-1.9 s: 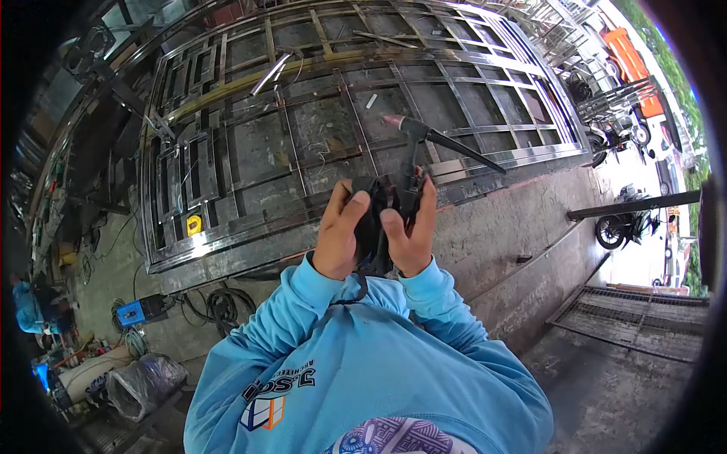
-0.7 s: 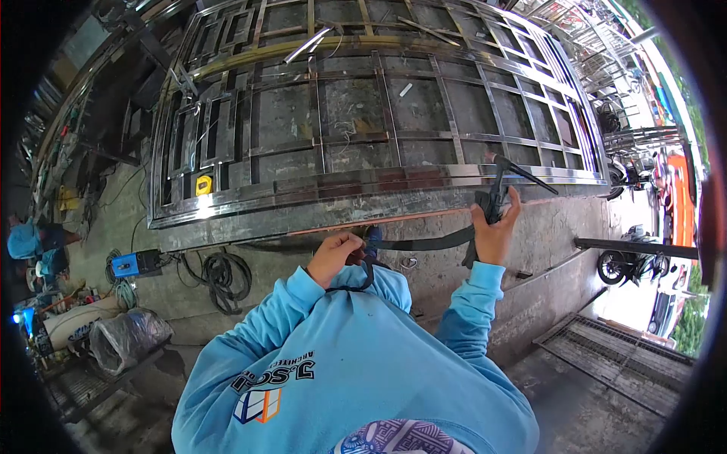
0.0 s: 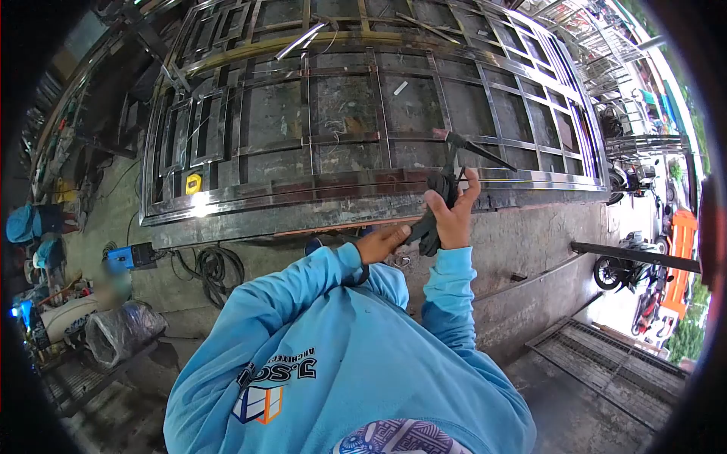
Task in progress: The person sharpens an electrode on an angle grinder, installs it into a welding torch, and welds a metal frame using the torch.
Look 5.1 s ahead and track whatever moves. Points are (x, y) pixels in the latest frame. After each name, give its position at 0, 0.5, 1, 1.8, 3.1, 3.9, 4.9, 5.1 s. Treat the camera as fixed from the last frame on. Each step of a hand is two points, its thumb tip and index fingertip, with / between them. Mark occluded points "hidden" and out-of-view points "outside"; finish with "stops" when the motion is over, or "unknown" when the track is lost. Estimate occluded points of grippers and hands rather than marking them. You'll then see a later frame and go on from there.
black TIG welding torch: (449, 176) (542, 142) (461, 180) (429, 167) (482, 155) (464, 143) (452, 144) (455, 147)
left hand: (409, 231)/(412, 234) (533, 209)/(534, 215) (427, 187)/(427, 189) (418, 196)/(413, 213) unknown
right hand: (430, 193)/(460, 171) (534, 158)/(549, 132) (459, 197)/(473, 166) (414, 183)/(443, 156) (470, 172)/(492, 149) (453, 165)/(475, 140) (446, 164)/(465, 135) (449, 166)/(468, 138)

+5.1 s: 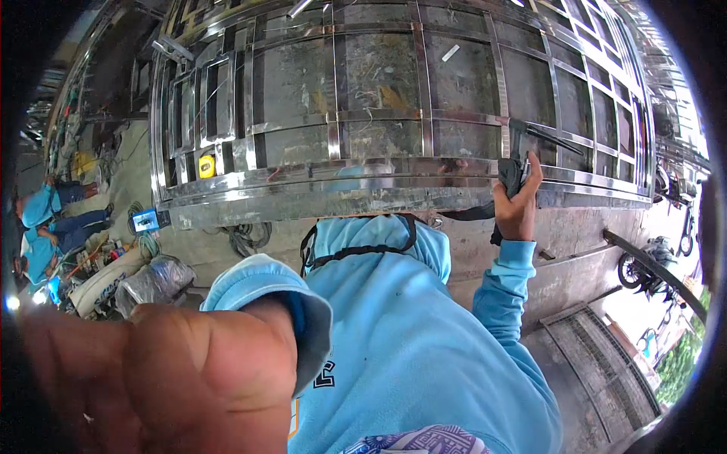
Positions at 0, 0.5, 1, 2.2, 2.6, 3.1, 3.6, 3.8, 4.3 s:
black TIG welding torch: (515, 161) (520, 169) (503, 161) (622, 311) (619, 187) (680, 221) (478, 133) (463, 131) (461, 134)
thin metal filler rod: hidden hidden hidden hidden (367, 57) (408, 129) (427, 134) (430, 130) (432, 131)
right hand: (503, 183)/(532, 154) (509, 190)/(539, 162) (492, 185)/(521, 155) (604, 303)/(629, 317) (599, 198)/(629, 192) (660, 218)/(674, 218) (475, 157)/(490, 125) (459, 155)/(474, 127) (456, 159)/(474, 128)

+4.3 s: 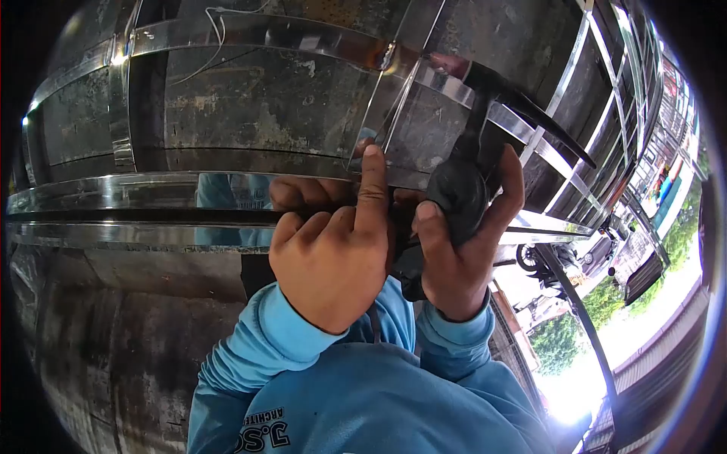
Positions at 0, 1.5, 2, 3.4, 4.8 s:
black TIG welding torch: (468, 153) (464, 153) (461, 155) (452, 165) (461, 148)
thin metal filler rod: (396, 111) (394, 102) (390, 105) (384, 114) (393, 96)
left hand: (369, 213)/(368, 149) (365, 210)/(365, 140) (362, 213)/(361, 146) (356, 221)/(352, 154) (364, 207)/(361, 137)
right hand: (431, 211)/(504, 154) (424, 208)/(506, 156) (417, 210)/(505, 157) (409, 225)/(501, 169) (415, 209)/(502, 158)

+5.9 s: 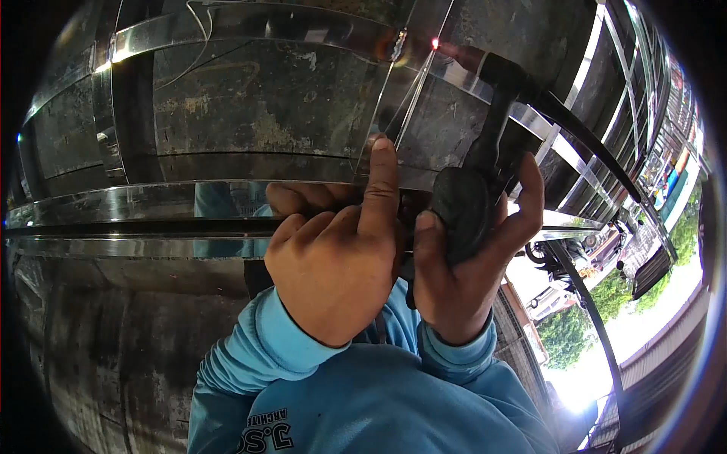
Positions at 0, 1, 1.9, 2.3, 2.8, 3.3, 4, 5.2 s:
left hand: (376, 216)/(377, 139) (365, 221)/(374, 134) (359, 214)/(379, 138) (376, 210)/(388, 135) (366, 217)/(366, 136) (371, 220)/(378, 138) (361, 217)/(380, 135) (372, 223)/(379, 143)

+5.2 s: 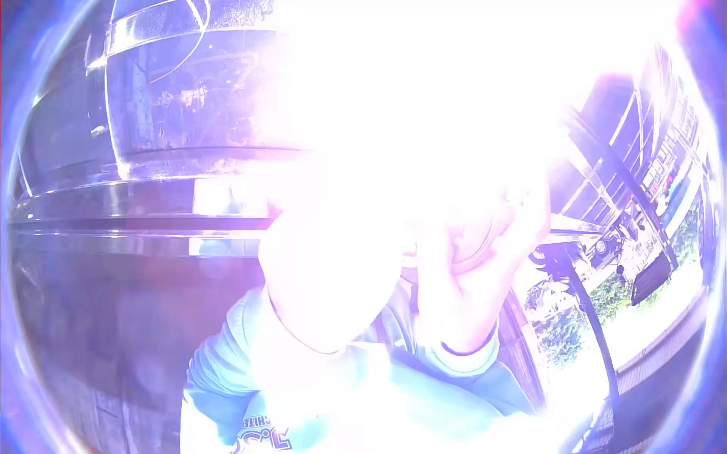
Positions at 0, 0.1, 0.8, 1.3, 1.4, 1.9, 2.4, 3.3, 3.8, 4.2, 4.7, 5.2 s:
left hand: (370, 223)/(378, 139) (371, 221)/(382, 137) (373, 219)/(383, 146) (373, 215)/(392, 137) (377, 220)/(394, 150) (368, 215)/(389, 137) (368, 217)/(391, 134) (371, 203)/(399, 121) (367, 211)/(390, 128) (363, 211)/(389, 126) stops
right hand: (438, 230)/(541, 171) (434, 229)/(540, 174) (438, 223)/(536, 165) (438, 227)/(537, 172) (436, 238)/(529, 180) (435, 226)/(539, 167) (432, 227)/(541, 167) (442, 234)/(542, 178) (443, 234)/(547, 162) (438, 227)/(547, 161) (436, 227)/(544, 163) (437, 227)/(539, 163)

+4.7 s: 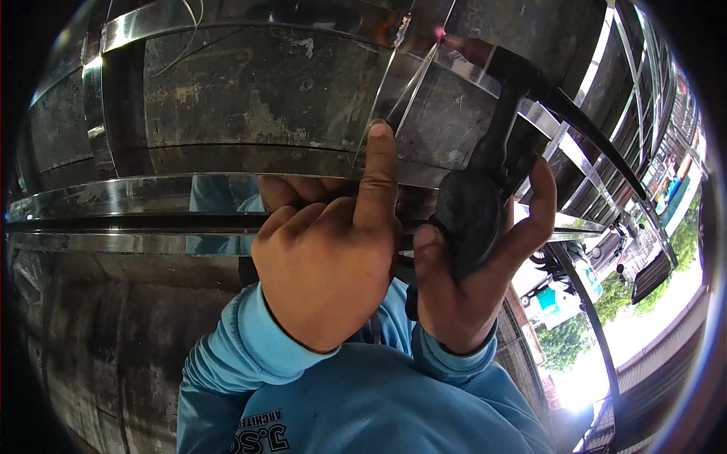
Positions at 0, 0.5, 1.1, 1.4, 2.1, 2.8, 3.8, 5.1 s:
left hand: (358, 214)/(384, 127) (359, 216)/(384, 129) (353, 215)/(376, 129) (366, 214)/(367, 127) (358, 213)/(378, 128) (357, 220)/(384, 130) stops
right hand: (436, 229)/(547, 163) (437, 229)/(542, 164) (430, 231)/(542, 163) (428, 227)/(539, 163) (431, 228)/(546, 163) (430, 243)/(546, 171) (436, 230)/(542, 162) (432, 232)/(547, 166)

